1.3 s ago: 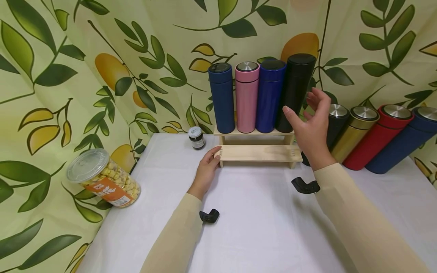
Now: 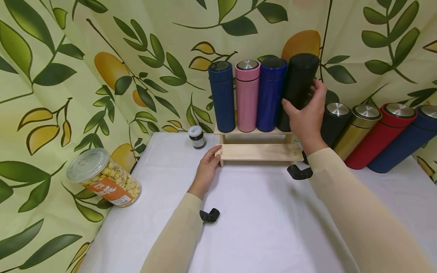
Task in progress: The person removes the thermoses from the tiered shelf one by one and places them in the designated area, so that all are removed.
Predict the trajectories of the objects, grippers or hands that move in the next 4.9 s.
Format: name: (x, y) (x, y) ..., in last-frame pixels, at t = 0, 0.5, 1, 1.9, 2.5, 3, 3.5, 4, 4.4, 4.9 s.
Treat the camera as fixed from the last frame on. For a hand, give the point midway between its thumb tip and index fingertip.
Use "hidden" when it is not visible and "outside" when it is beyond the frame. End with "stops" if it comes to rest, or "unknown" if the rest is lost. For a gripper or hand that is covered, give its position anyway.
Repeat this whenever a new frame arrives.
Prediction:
black thermos with black lid: (296, 93) (292, 105) (295, 130) (334, 150) stops
right hand: (300, 86) (294, 102) (299, 130) (340, 148) (340, 149) (338, 149) (339, 149) (355, 145) (374, 142) (351, 151)

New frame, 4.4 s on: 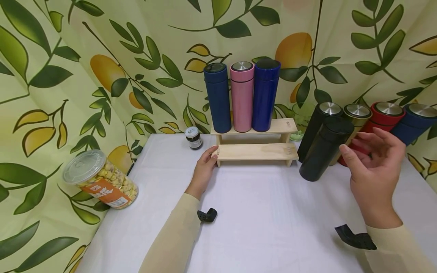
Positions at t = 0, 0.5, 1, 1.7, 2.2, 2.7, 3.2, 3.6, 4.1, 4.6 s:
glossy royal blue thermos: (264, 96) (264, 96) (264, 96) (264, 96) (264, 96) (265, 96) (265, 96) (266, 104) (266, 126) (278, 148)
right hand: (365, 139) (343, 148) (288, 146) (273, 113) (272, 103) (269, 97) (268, 97) (268, 106) (269, 131) (282, 155)

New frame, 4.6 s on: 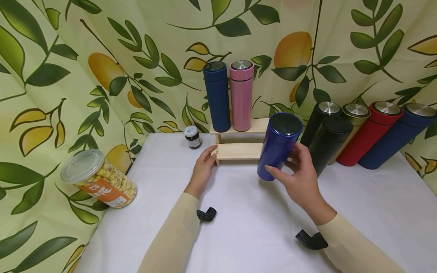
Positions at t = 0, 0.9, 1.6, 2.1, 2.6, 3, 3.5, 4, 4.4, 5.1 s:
glossy royal blue thermos: (277, 147) (336, 153) (359, 147) (360, 148) (354, 152) (352, 152) stops
right hand: (281, 154) (339, 163) (361, 156) (365, 155) (360, 157) (357, 158) (356, 158) (355, 157) (355, 157) (377, 154)

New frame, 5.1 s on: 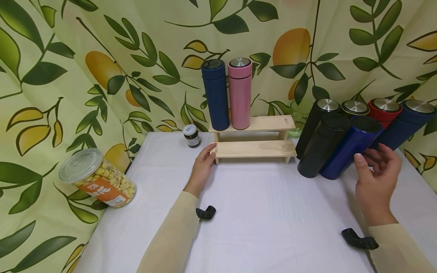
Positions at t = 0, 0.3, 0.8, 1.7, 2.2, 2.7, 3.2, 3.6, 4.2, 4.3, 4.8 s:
right hand: (376, 150) (391, 149) (380, 151) (324, 153) (288, 140) (271, 124) (257, 111) (250, 101) (244, 95) (244, 95) (245, 98)

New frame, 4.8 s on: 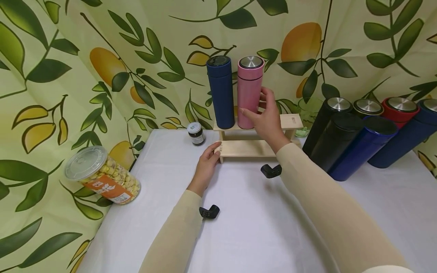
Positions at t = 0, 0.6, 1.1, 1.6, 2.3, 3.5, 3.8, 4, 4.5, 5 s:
pink thermos: (249, 93) (259, 107) (270, 129) (287, 146) (331, 159) (386, 161) (397, 161) (400, 160) (403, 159) (396, 158)
right hand: (251, 96) (260, 112) (272, 134) (289, 152) (331, 167) (383, 168) (394, 169) (399, 168) (406, 164) (399, 163)

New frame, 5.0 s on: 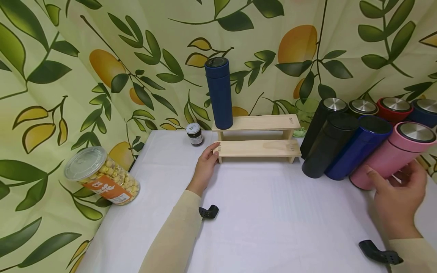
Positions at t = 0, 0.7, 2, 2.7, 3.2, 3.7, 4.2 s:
pink thermos: (389, 156) (387, 152) (388, 146) stops
right hand: (394, 162) (391, 158) (409, 154) (395, 155) (364, 160) (334, 156) (299, 148)

